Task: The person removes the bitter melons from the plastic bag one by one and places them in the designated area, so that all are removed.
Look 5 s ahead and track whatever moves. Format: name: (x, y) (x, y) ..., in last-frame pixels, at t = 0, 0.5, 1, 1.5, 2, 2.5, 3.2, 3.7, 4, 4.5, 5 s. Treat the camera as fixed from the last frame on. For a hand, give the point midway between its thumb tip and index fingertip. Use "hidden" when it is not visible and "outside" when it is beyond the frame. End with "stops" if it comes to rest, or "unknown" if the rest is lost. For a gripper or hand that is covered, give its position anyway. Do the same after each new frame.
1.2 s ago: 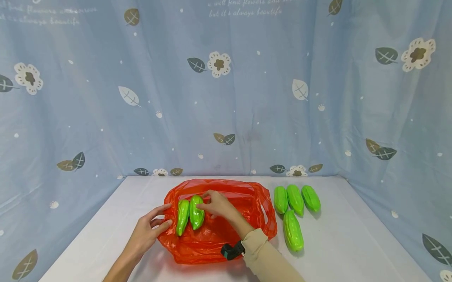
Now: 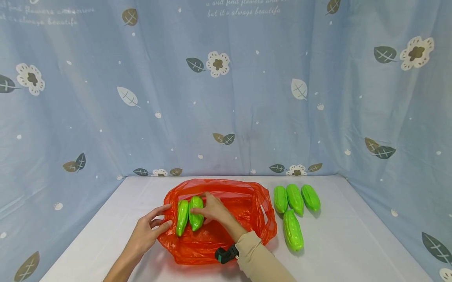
green bitter melon: (196, 213) (196, 214) (203, 216) (211, 217) (214, 218) (221, 218) (236, 213) (249, 212) (259, 211) (273, 212) (286, 211)
right hand: (193, 206) (192, 207) (199, 209) (206, 210) (210, 210) (216, 209) (232, 204) (245, 201) (256, 201) (272, 202) (287, 201)

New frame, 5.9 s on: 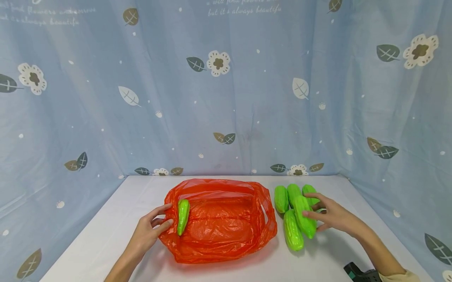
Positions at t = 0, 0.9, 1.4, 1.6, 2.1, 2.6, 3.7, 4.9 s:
green bitter melon: (304, 216) (310, 225) (309, 229) stops
right hand: (305, 206) (309, 215) (307, 219) (306, 219) (307, 218) (310, 216) (302, 203) (251, 189)

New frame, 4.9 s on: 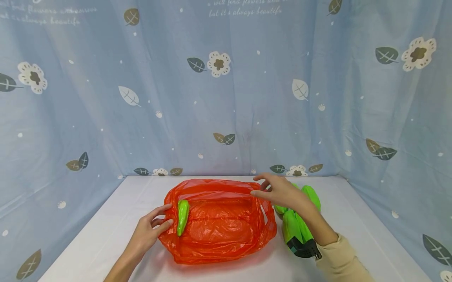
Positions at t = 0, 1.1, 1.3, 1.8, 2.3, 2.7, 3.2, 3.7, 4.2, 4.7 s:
right hand: (251, 190) (212, 208) (207, 210) (196, 212) (188, 208) (183, 210) (179, 210) (178, 212) (178, 212) (181, 211)

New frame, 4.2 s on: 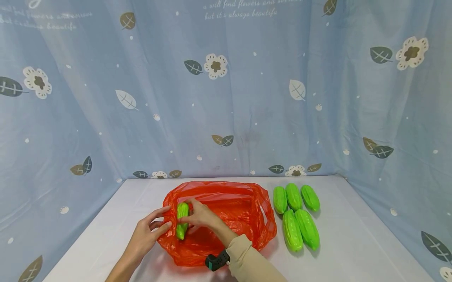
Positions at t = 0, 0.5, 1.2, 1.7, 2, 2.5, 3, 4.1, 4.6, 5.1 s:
curved green bitter melon: (182, 221) (183, 220) (196, 221) (203, 221) (209, 220) (225, 219) (246, 217) (311, 215) (324, 219) (330, 230)
right hand: (178, 214) (181, 213) (194, 215) (200, 214) (207, 212) (223, 211) (246, 207) (315, 204) (325, 208) (330, 218)

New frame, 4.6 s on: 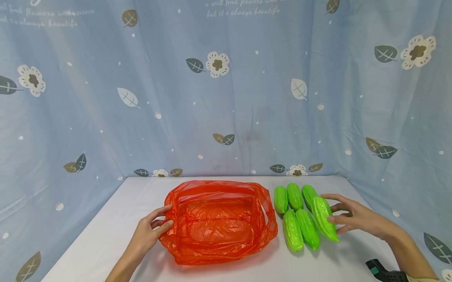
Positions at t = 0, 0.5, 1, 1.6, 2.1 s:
curved green bitter melon: (324, 219) (331, 230) (328, 230) stops
right hand: (326, 207) (331, 218) (328, 219) stops

